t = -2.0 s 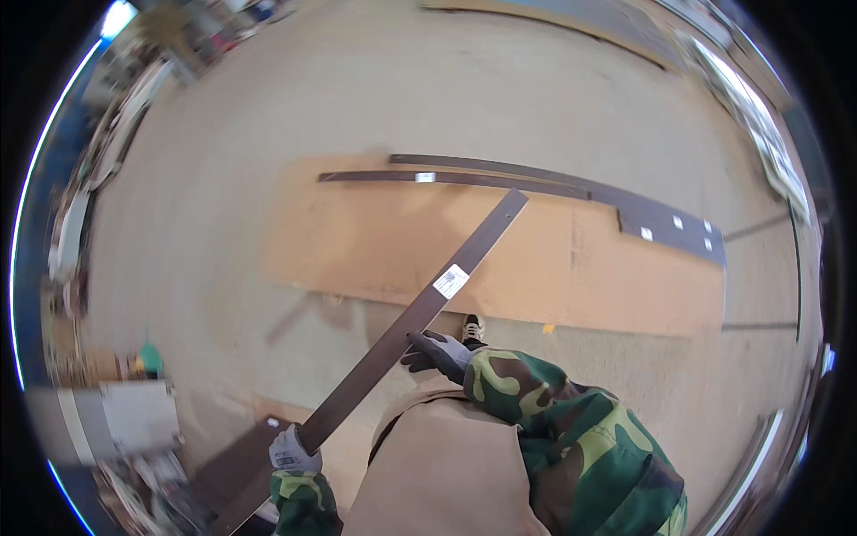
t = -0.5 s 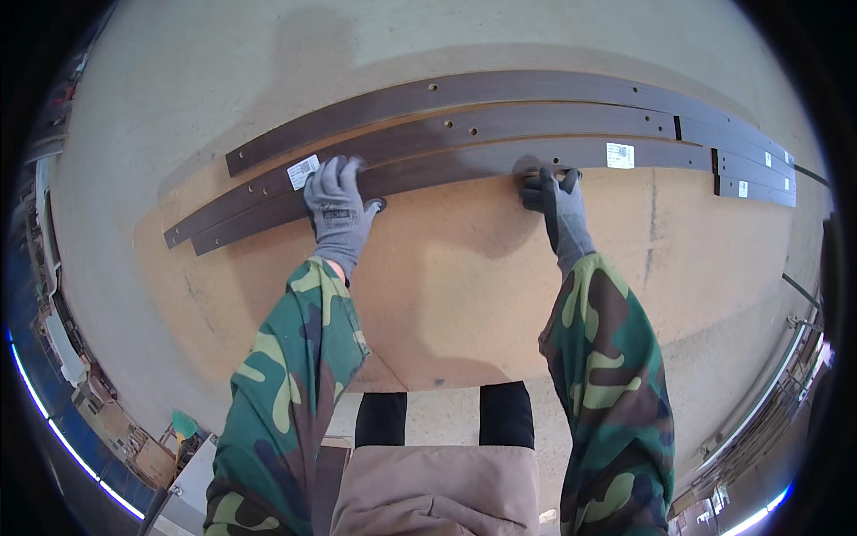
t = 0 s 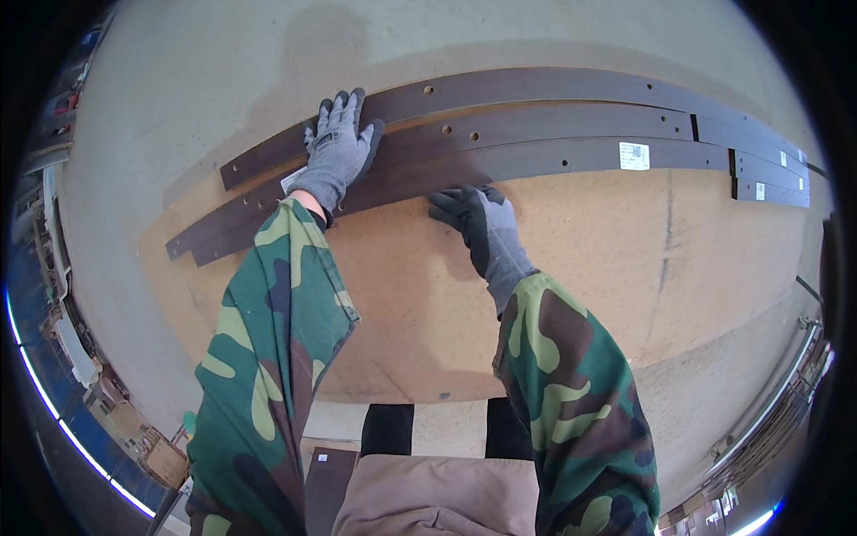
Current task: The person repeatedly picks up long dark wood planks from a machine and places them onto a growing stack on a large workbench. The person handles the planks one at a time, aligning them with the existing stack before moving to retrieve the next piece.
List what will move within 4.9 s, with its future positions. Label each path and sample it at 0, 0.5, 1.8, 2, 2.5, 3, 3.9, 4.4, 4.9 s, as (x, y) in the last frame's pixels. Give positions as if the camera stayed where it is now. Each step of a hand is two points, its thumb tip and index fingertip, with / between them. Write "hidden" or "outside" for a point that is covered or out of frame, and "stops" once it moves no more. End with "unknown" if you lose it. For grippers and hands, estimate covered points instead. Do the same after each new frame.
long dark wood plank: (462, 166) (450, 193) stops
long dark wood plank: hidden hidden outside outside outside (437, 526) (494, 297) (522, 237) (522, 237)
left hand: (378, 127)/(357, 95) (399, 218)/(377, 176) outside outside outside (414, 535)/outside (423, 296)/(397, 264) (446, 283)/(426, 244) (409, 418)/(374, 422)
right hand: (467, 184)/(454, 188) (473, 260)/(485, 236) outside/(496, 530) outside outside (453, 503)/(441, 485) (551, 325)/(541, 306) (542, 390)/(536, 379) (612, 376)/(608, 352)

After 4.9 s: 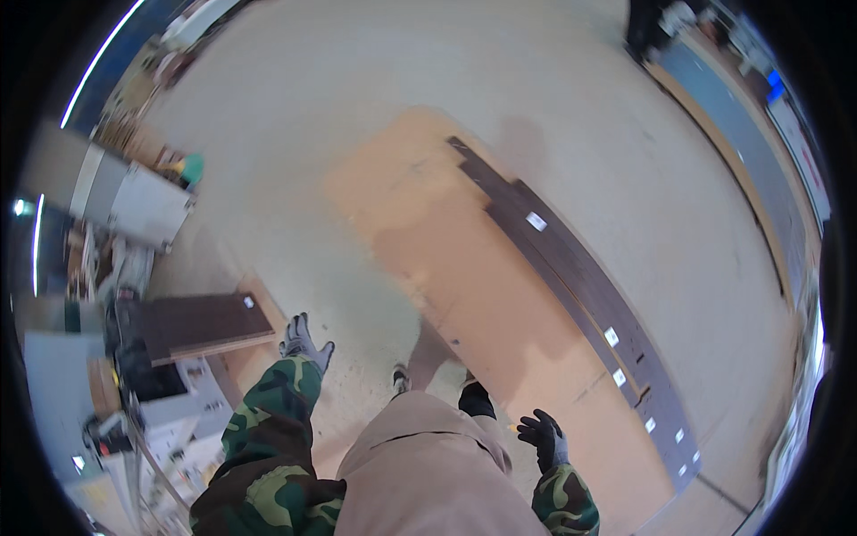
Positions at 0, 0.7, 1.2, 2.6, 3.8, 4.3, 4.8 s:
dark wood plank with drilled ends: hidden (209, 498) (203, 439) (168, 417) (379, 268) (440, 274) (461, 289)
short dark wood plank: hidden (161, 524) (161, 524) (161, 524) (237, 248) (383, 123) (460, 129)
left hand: (330, 346)/(300, 314) (249, 509)/(232, 529) (259, 491)/(249, 497) (190, 462)/(173, 480) (214, 302)/(198, 288) (367, 139)/(375, 110) (437, 136)/(453, 116)
right hand: (543, 417)/(536, 411) (385, 369)/(386, 361) (385, 348)/(383, 345) (276, 342)/(275, 324) (461, 287)/(452, 288) (459, 308)/(449, 311) (464, 311)/(455, 312)

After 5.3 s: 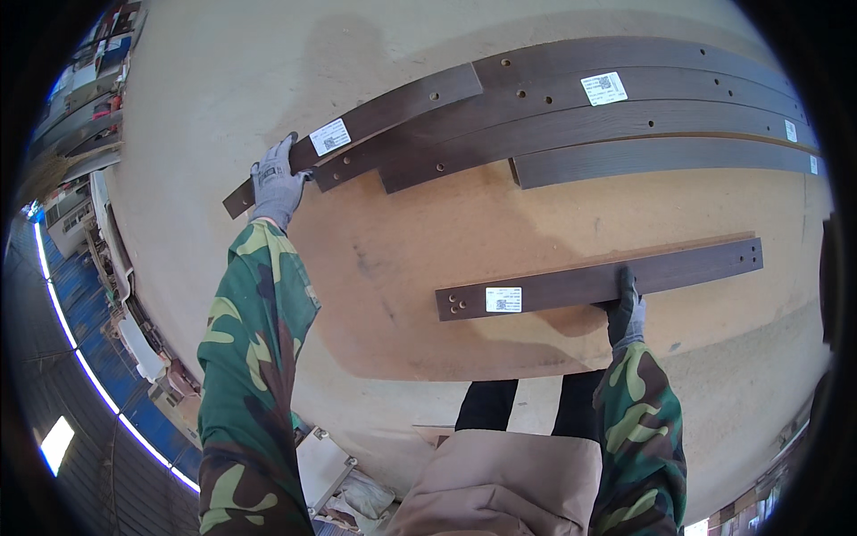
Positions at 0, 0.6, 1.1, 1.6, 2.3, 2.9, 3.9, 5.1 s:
dark wood plank with drilled ends: (603, 283) (698, 218) (694, 223) (707, 202) (777, 272) outside hidden (762, 82)
short dark wood plank: (341, 131) (377, 108) (370, 123) (376, 87) stops
left hand: (310, 171)/(294, 136) (446, 73)/(416, 51) (472, 85)/(427, 53) (496, 141)/(452, 84) (610, 531)/outside outside unknown
right hand: (627, 271)/(618, 268) (699, 222)/(686, 235) (691, 228)/(680, 244) (683, 218)/(669, 227) (755, 242)/(737, 245) (694, 428)/(651, 436) unknown

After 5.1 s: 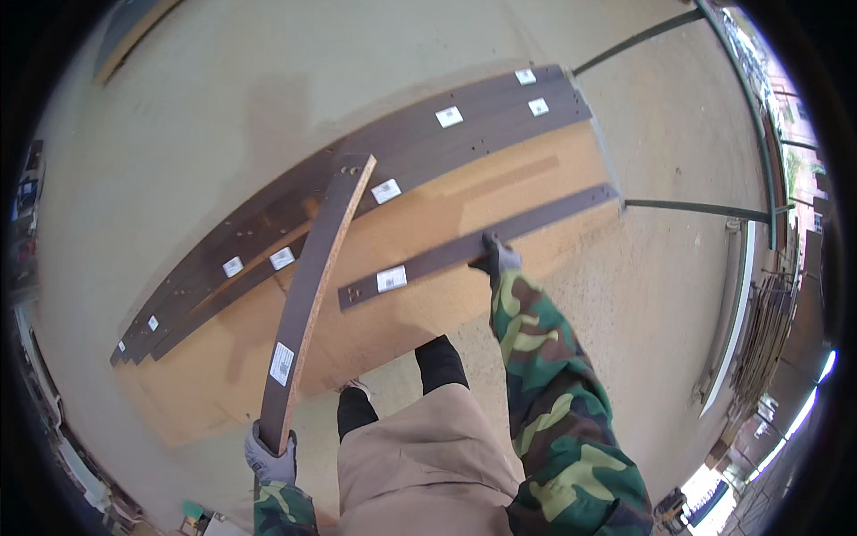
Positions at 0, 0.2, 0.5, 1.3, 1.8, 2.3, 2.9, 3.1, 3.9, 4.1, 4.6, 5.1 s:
dark wood plank with drilled ends: (482, 243) (493, 205) (510, 174) (501, 170) (498, 175) (494, 178) (487, 177) (496, 178) (520, 189) stops
dark wood plank with drilled ends: (283, 359) (330, 332) (363, 320) (294, 331) (290, 295) (287, 291) (276, 287) (281, 288) stops
left hand: (290, 441)/(257, 427) (328, 424)/(291, 408) (349, 413)/(309, 393) (275, 395)/(241, 371) (266, 337)/(237, 338) (259, 323)/(249, 327) (251, 323)/(249, 325) (259, 325)/(254, 326) (388, 480)/(370, 471) (373, 513)/(354, 508) outside outside
right hand: (486, 238)/(488, 245) (501, 198)/(498, 205) (518, 172)/(517, 179) (432, 230)/(455, 203) (420, 238)/(446, 202) (417, 240)/(441, 205) (417, 234)/(438, 205) (419, 235)/(441, 203) (479, 380)/(481, 347) (465, 409)/(469, 380) (410, 530)/(400, 521) outside

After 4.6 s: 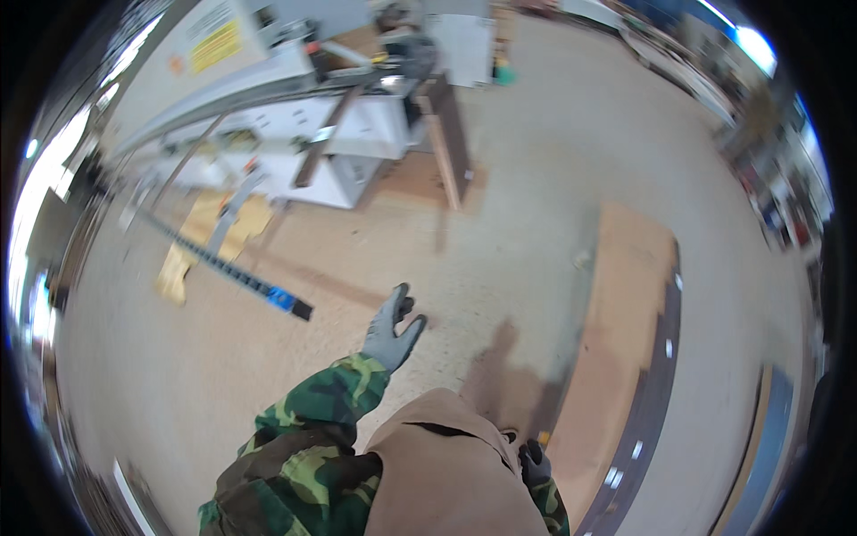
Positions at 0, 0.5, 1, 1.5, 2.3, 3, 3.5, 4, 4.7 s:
short dark wood plank: (325, 131) (325, 131) (317, 132) (378, 157) hidden hidden (636, 304) (636, 295) (661, 265)
plain dark wood plank: (185, 161) (185, 161) (185, 161) (185, 161) (340, 122) (645, 165) (681, 253) (666, 282) (668, 287)
left hand: (422, 321)/(404, 288) (358, 210)/(321, 195) (315, 176)/(290, 173) (325, 203)/(324, 193) (335, 169)/(312, 170) (611, 163)/(618, 154) (660, 246)/(667, 243) (652, 260)/(662, 262) (656, 248)/(667, 256)
right hand: (523, 451)/(527, 444) (540, 375)/(544, 380) (493, 254)/(491, 256) (397, 146)/(387, 151) unknown

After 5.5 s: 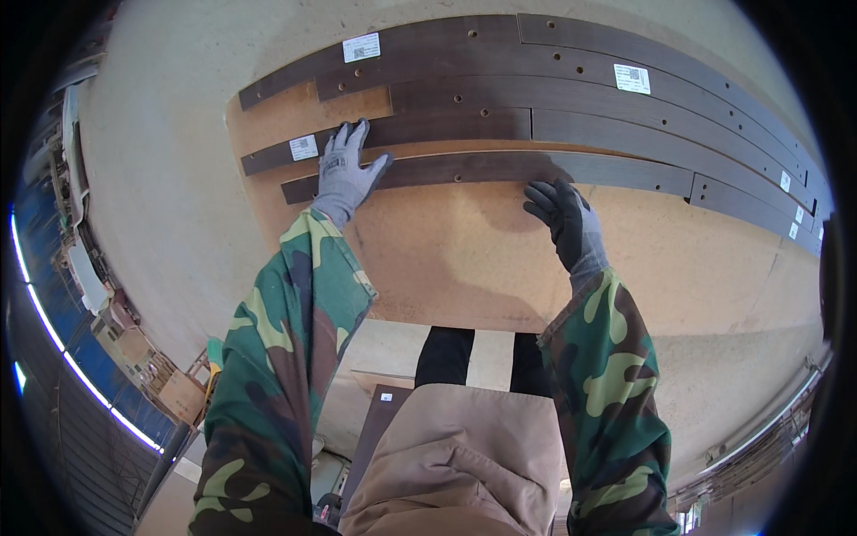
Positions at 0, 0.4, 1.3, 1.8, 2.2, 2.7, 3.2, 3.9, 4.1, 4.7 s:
short dark wood plank: (375, 133) (458, 123) (458, 123) (458, 123) (458, 123) (458, 123) (458, 123) (458, 123) (458, 123) hidden
plain dark wood plank: (502, 166) (500, 170) (581, 442) (699, 485) (759, 437) (807, 344) (818, 275) (820, 258) (820, 258) hidden
left hand: (389, 160)/(362, 123) (394, 200)/(386, 152) (353, 453)/(338, 414) outside/(597, 518) (699, 491)/(710, 472) (794, 390)/(801, 370) (813, 300)/(820, 276) (774, 389)/(772, 377) (774, 399)/(771, 389) (689, 534)/outside
right hand: (564, 184)/(546, 182) (551, 227)/(538, 221) (565, 391)/(547, 372) (699, 451)/(693, 441) (757, 427)/(752, 415) (804, 337)/(802, 329) (820, 281)/(817, 273) (811, 268)/(806, 262) (803, 297)/(798, 290) (738, 472)/(732, 466)

